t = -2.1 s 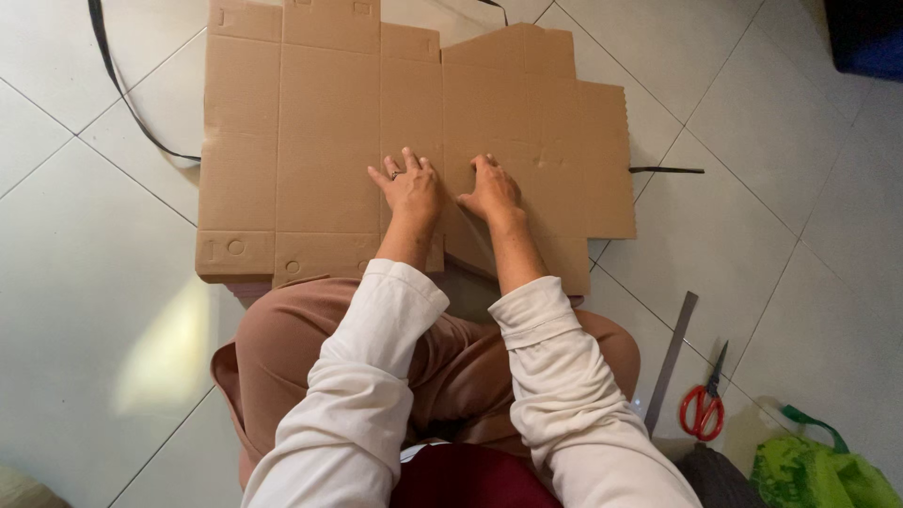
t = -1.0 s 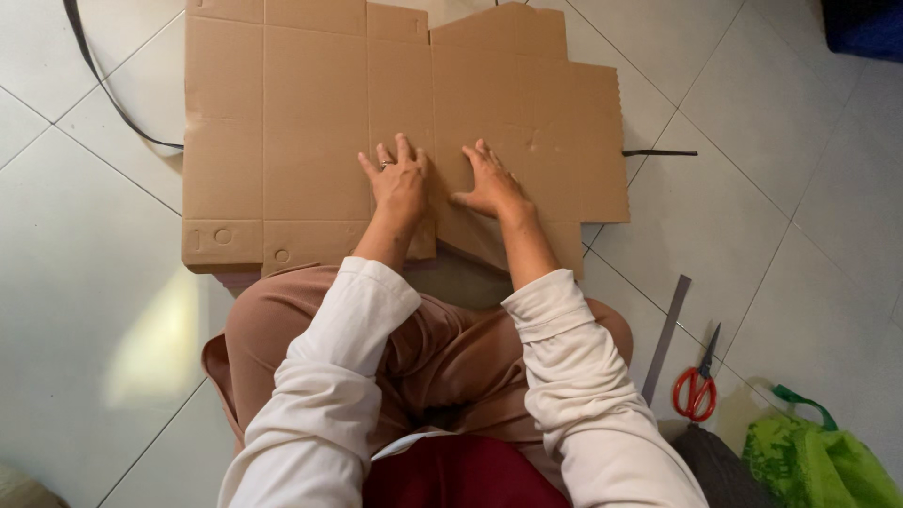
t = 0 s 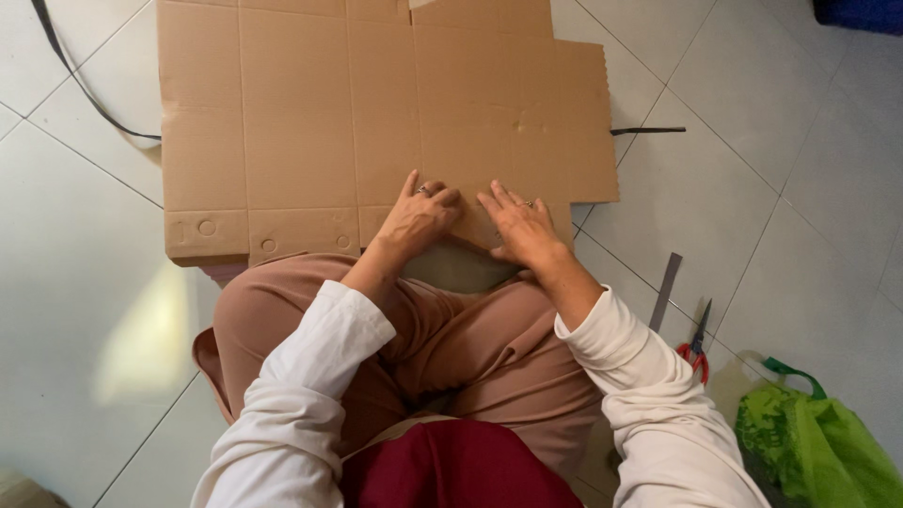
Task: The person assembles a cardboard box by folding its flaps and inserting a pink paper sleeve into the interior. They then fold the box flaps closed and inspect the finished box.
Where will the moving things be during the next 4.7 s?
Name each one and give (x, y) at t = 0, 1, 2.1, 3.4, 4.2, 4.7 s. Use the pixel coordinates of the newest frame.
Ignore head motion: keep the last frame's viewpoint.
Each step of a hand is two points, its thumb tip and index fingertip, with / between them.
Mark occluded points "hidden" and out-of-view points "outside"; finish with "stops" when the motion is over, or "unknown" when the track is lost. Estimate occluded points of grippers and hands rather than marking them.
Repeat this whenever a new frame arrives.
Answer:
brown cardboard box blank with pink outer side: (387, 113) (366, 112) (359, 120) (376, 115) (402, 101) (415, 99)
left hand: (448, 219)/(456, 213) (477, 225)/(483, 211) (464, 202)/(459, 197) (392, 257)/(394, 189) (423, 240)/(412, 215) (402, 197)/(408, 192)
right hand: (497, 252)/(482, 194) (512, 227)/(511, 215) (535, 188)/(547, 172) (454, 241)/(445, 174) (461, 201)/(448, 179) (454, 191)/(450, 185)

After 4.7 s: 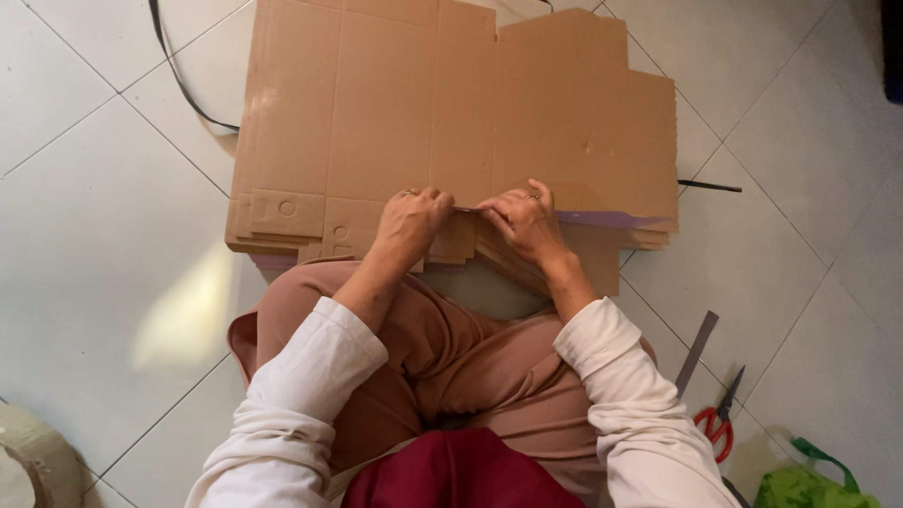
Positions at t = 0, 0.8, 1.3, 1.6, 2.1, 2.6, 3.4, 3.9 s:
brown cardboard box blank with pink outer side: (463, 120) (487, 129) (486, 126) (487, 125) (487, 131) (507, 137) (505, 134) (448, 98)
left hand: (435, 211)/(442, 207) (457, 207)/(439, 195) (407, 269)/(431, 197) (413, 263)/(432, 208) (450, 218)/(434, 212) (455, 182)/(448, 145) (498, 224)/(499, 173) (444, 202)/(458, 170)
right hand: (487, 213)/(483, 206) (484, 218)/(477, 202) (483, 217)/(477, 196) (489, 220)/(478, 191) (450, 240)/(461, 215) (474, 211)/(479, 206) (572, 285)/(579, 209) (474, 227)/(489, 230)

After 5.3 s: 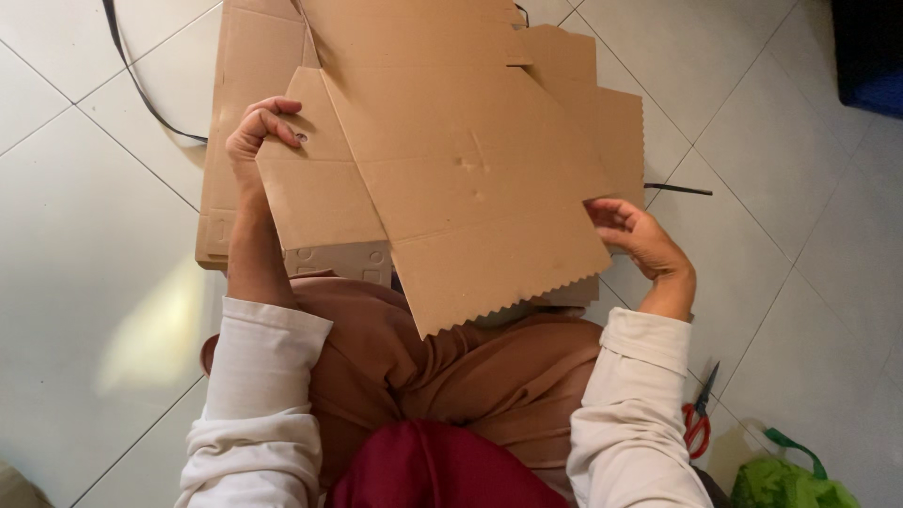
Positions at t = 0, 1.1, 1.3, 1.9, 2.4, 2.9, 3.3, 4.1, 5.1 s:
brown cardboard box blank with pink outer side: (416, 71) (428, 89) (425, 89) (419, 89) (414, 97) (428, 79) (435, 75) (428, 72) (427, 74)
left hand: (303, 133)/(294, 143) (284, 167)/(286, 170) (296, 179)/(312, 156) (327, 296)/(388, 254) (330, 307)/(391, 271) (369, 270)/(411, 249) (370, 253)/(407, 229) (340, 154)/(328, 154) (354, 173)/(321, 144)
right hand: (601, 230)/(599, 204) (627, 181)/(639, 174) (610, 191)/(617, 188) (576, 170)/(596, 160) (536, 177)/(573, 168) (592, 198)/(589, 191) (585, 239)/(561, 185) (511, 189)/(524, 207) (497, 198)/(533, 165)

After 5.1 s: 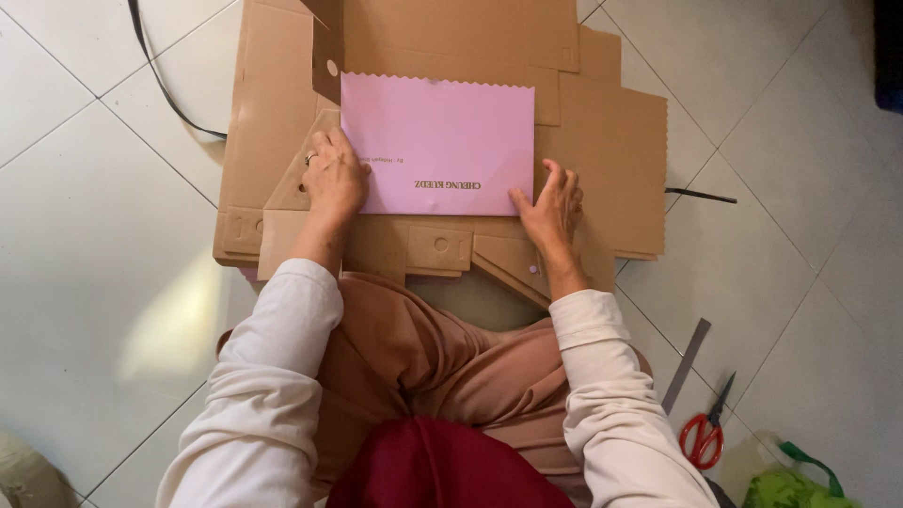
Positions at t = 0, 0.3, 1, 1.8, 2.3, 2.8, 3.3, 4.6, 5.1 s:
brown cardboard box blank with pink outer side: (444, 68) (439, 50) (433, 82) (412, 91) (440, 87) (489, 129) (479, 116) (463, 120) (455, 126)
left hand: (369, 166)/(337, 137) (375, 167)/(330, 125) (426, 368)/(386, 412) (473, 249)/(508, 198) (383, 239)/(389, 249) (282, 182)/(272, 197) (241, 157)/(257, 169) (420, 201)/(434, 188) (455, 229)/(458, 217)
right hand: (511, 194)/(549, 162) (496, 212)/(531, 175) (549, 214)/(596, 208) (533, 215)/(560, 198) (506, 214)/(516, 230) (473, 303)/(494, 305) (443, 245)/(429, 216) (520, 262)/(503, 199) (481, 232)/(475, 214)

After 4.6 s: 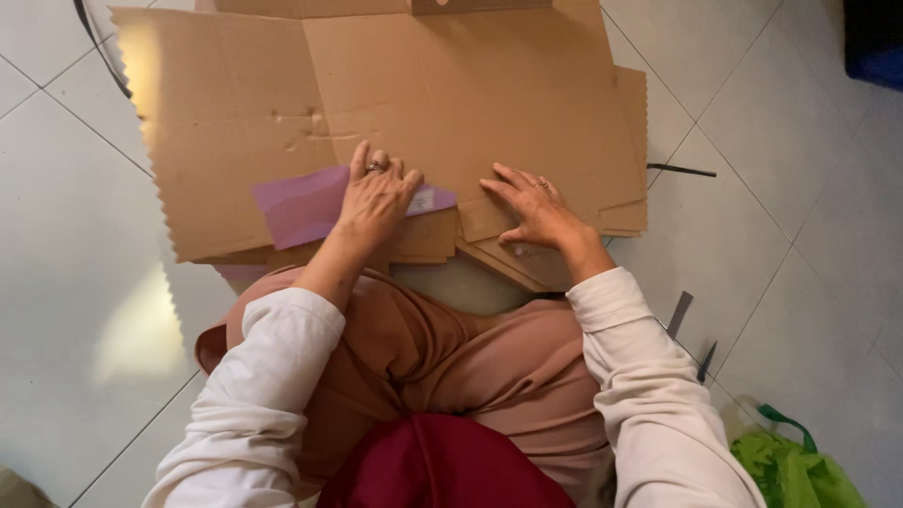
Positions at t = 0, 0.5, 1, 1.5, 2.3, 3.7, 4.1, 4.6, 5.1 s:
brown cardboard box blank with pink outer side: (440, 102) (432, 108) (430, 116) (431, 112) (431, 111) (424, 136) (405, 138) (408, 138) (389, 119)
left hand: (400, 187)/(415, 173) (438, 214)/(440, 201) (430, 199)/(430, 169) (427, 194)/(436, 164) (438, 213)/(434, 165) (410, 249)/(418, 232) (442, 256)/(482, 246) (449, 259)/(481, 248) (455, 215)/(452, 200)
right hand: (504, 245)/(485, 182) (464, 216)/(457, 198) (453, 197)/(469, 153) (500, 301)/(479, 203) (504, 252)/(504, 220) (574, 190)/(608, 170) (554, 176)/(586, 136) (551, 180)/(575, 128) (578, 167)/(582, 132)

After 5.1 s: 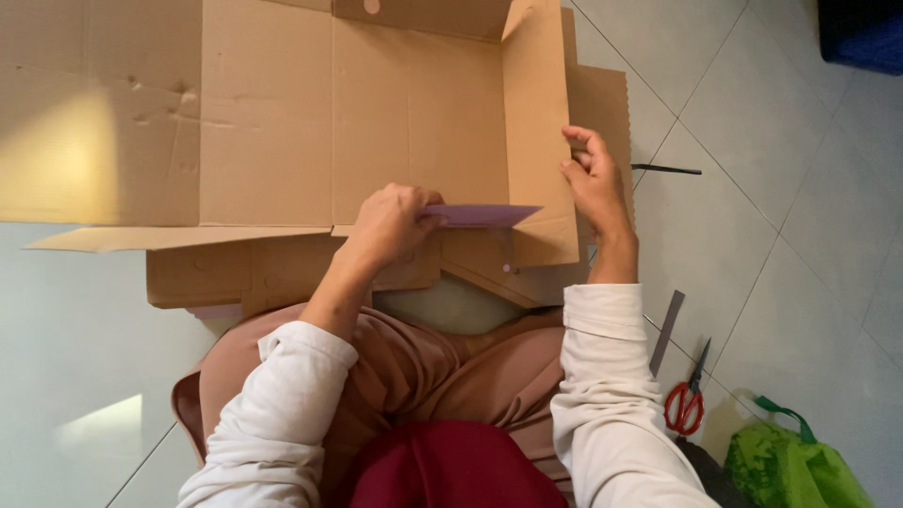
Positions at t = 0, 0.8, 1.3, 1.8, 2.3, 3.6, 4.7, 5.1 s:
brown cardboard box blank with pink outer side: (370, 124) (349, 89) (359, 106) (351, 127) (292, 133) (389, 93) (390, 82) (385, 81)
left hand: (443, 218)/(439, 204) (405, 194)/(408, 187) (438, 207)/(441, 198) (424, 226)/(435, 218) (436, 214)/(441, 176) (446, 269)/(446, 261) (453, 239)/(434, 250) (442, 232)/(422, 240)
right hand: (563, 162)/(565, 127) (573, 168)/(580, 169) (520, 181)/(539, 167) (484, 238)/(488, 224) (389, 288)/(406, 270) (516, 187)/(517, 135) (543, 181)/(534, 154) (518, 241)/(485, 205)

